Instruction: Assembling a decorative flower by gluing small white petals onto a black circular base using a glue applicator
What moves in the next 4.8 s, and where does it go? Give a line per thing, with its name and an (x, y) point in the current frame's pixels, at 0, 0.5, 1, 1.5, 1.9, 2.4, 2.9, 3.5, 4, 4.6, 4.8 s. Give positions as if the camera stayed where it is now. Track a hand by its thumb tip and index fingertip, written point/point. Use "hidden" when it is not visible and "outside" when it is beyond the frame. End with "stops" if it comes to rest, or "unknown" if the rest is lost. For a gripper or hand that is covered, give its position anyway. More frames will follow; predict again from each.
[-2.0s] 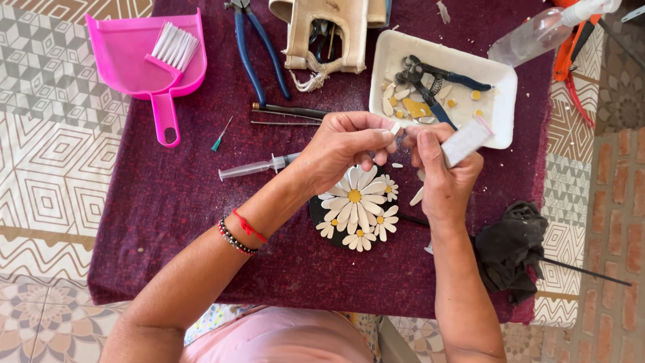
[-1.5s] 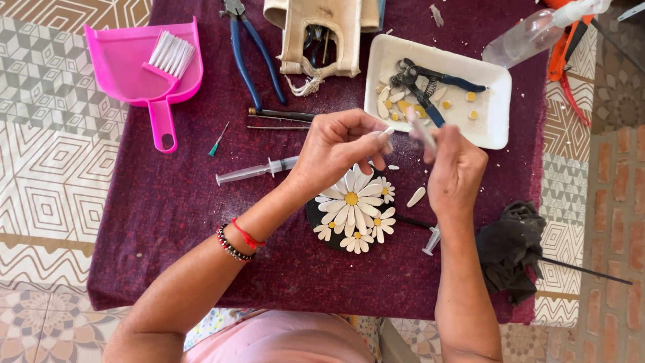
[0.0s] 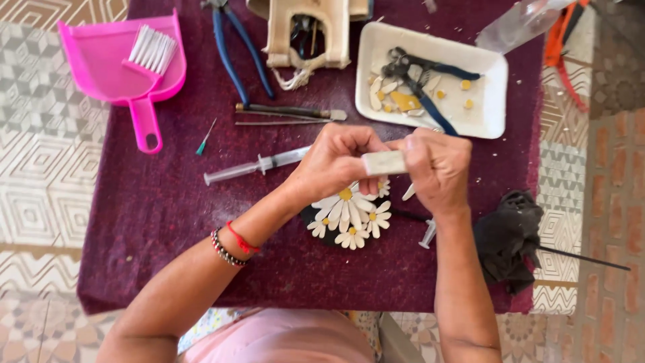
grey nail file: (387, 162) (412, 144) (401, 146) (410, 142) (403, 146) (403, 156) (404, 185) (409, 177) (406, 182) (415, 106) (409, 109)
small white petal: hidden (393, 146) (394, 147) (395, 148) (392, 146) hidden hidden hidden hidden (404, 156) (395, 146)
left hand: (388, 170)/(387, 168) (387, 150)/(389, 151) (390, 157)/(391, 158) (388, 151)/(391, 155) (390, 151)/(391, 154) (391, 165)/(392, 164) (394, 181)/(398, 182) (396, 186)/(401, 185) (394, 180)/(403, 180) (400, 159)/(403, 160) (388, 145)/(390, 155)
right hand: (406, 139)/(389, 156) (426, 120)/(410, 155) (414, 122)/(401, 156) (421, 121)/(408, 151) (408, 122)/(391, 157) (410, 129)/(408, 165) (405, 150)/(419, 186) (410, 145)/(423, 179) (409, 148)/(428, 180) (409, 114)/(424, 100) (405, 120)/(430, 91)

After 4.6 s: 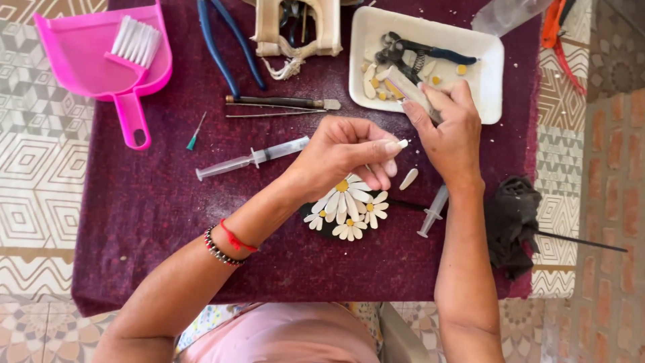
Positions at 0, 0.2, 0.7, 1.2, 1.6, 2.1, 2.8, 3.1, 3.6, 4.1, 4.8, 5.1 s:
grey nail file: (411, 93) (406, 96) (397, 141) stops
small white petal: (401, 144) (392, 135) (394, 178) (333, 245) (325, 235) (325, 231) stops
left hand: (397, 148)/(400, 149) (385, 134)/(387, 144) (383, 174)/(383, 178) (300, 212)/(292, 210) (273, 232)/(264, 236) (274, 229)/(267, 233) (273, 228)/(268, 231) stops
right hand: (406, 102)/(421, 86) (402, 108)/(426, 77) (391, 176)/(402, 167) (348, 261)/(343, 250) (331, 244)/(327, 242) (331, 240)/(325, 237) (329, 241)/(327, 233) (328, 240)/(326, 232) (328, 238)/(325, 229) (328, 253)/(333, 245) (329, 247)/(329, 237) (326, 250)/(327, 238)

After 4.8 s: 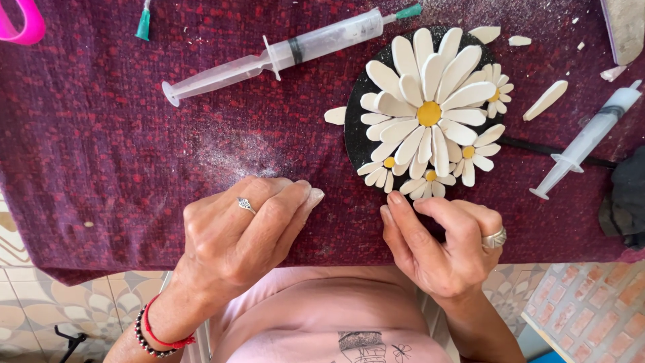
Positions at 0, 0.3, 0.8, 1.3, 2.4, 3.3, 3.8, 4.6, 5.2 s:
left hand: (313, 191)/(305, 194) (313, 191)/(305, 195) (337, 224)/(349, 209) (342, 215)/(364, 191) (343, 214)/(365, 186) (353, 208)/(366, 187) (389, 245)/(378, 177) (351, 195)/(367, 186) (355, 199)/(370, 184)
right hand: (389, 205)/(392, 194) (384, 210)/(389, 197) (386, 208)/(388, 193) (386, 209)/(388, 195) (384, 207)/(380, 192) (388, 224)/(390, 210) stops

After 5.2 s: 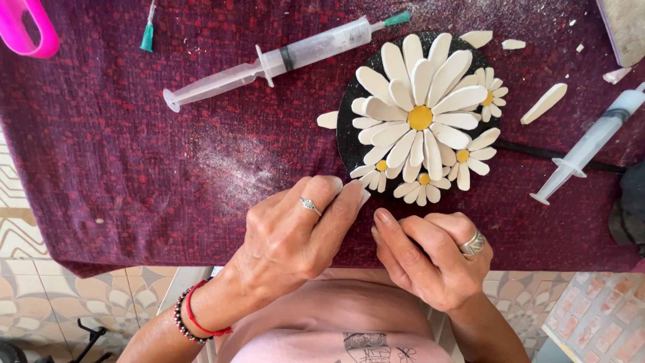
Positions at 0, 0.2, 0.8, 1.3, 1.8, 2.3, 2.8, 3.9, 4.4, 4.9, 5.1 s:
grey nail file: (622, 29) (622, 29) (622, 29) (622, 29) (622, 29) (622, 29) (622, 29) outside outside outside outside
small white petal: (367, 178) (367, 178) (367, 178) (367, 178) (367, 178) (367, 179) (367, 185) outside outside hidden hidden
left hand: (343, 200)/(360, 186) (342, 203)/(359, 183) (345, 202)/(360, 185) (345, 201)/(359, 185) (344, 196)/(358, 187) (349, 194)/(357, 189) (362, 197)/(356, 190) outside outside outside outside
right hand: (381, 225)/(383, 212) (381, 225)/(383, 213) (387, 216)/(390, 205) (387, 213)/(388, 204) (387, 212)/(388, 203) (386, 214)/(388, 204) (389, 213)/(388, 205) outside outside outside outside

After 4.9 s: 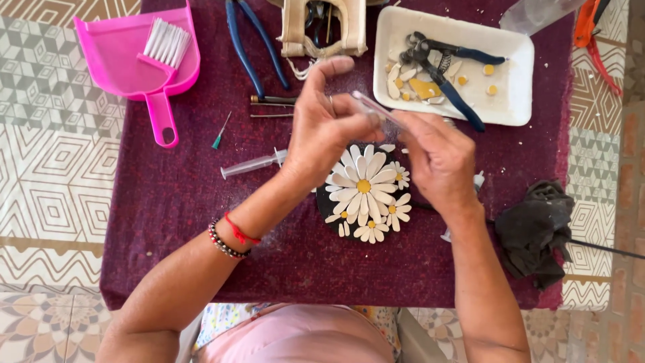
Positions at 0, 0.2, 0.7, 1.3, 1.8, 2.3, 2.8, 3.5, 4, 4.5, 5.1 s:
grey nail file: (381, 111) (376, 106) (380, 108) (373, 104) (376, 108) (407, 92) (374, 106) stops
left hand: (377, 124)/(353, 69) (377, 121)/(353, 61) (372, 113)/(346, 51) (372, 115)/(348, 47) (369, 113)/(348, 47) (375, 107)/(353, 62) (382, 120)/(360, 67) (382, 133)/(369, 69) (379, 134)/(359, 63) (374, 121)/(349, 59) (369, 122)/(348, 62)
right hand: (399, 128)/(396, 110) (397, 122)/(391, 105) (399, 125)/(391, 107) (393, 125)/(386, 106) (394, 129)/(385, 111) (417, 121)/(412, 90) (395, 130)/(385, 106) (391, 132)/(382, 109) (392, 133)/(382, 111) (396, 138)/(383, 115) (394, 139)/(383, 115)

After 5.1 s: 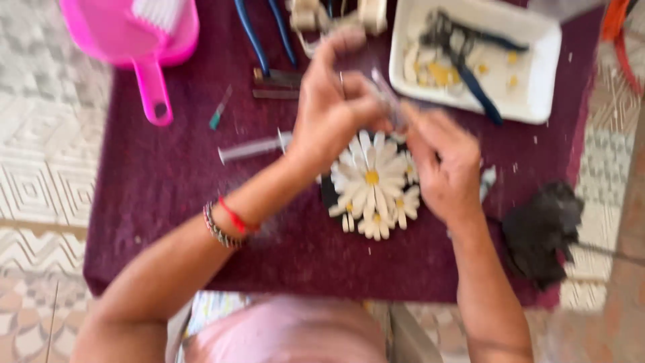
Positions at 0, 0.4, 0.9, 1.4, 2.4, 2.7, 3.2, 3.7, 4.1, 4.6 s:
grey nail file: (388, 97) (385, 95) (388, 97) (394, 96) (391, 98) (389, 99) (390, 94) (442, 80) (428, 84) (428, 88)
small white petal: hidden hidden hidden hidden hidden hidden hidden (396, 88) (391, 81) (388, 76)
left hand: (384, 109)/(365, 40) (397, 128)/(387, 59) (400, 125)/(381, 57) (390, 105)/(364, 45) (394, 121)/(376, 56) (393, 127)/(382, 65) (400, 120)/(383, 54) (397, 93)/(382, 46) (389, 87)/(393, 74) (389, 80)/(389, 78)
right hand: (409, 130)/(400, 103) (401, 126)/(397, 98) (406, 128)/(401, 100) (411, 129)/(401, 103) (413, 131)/(404, 104) (408, 129)/(401, 101) (411, 125)/(398, 111) (451, 112)/(448, 81) (436, 116)/(435, 87) (437, 114)/(435, 85)

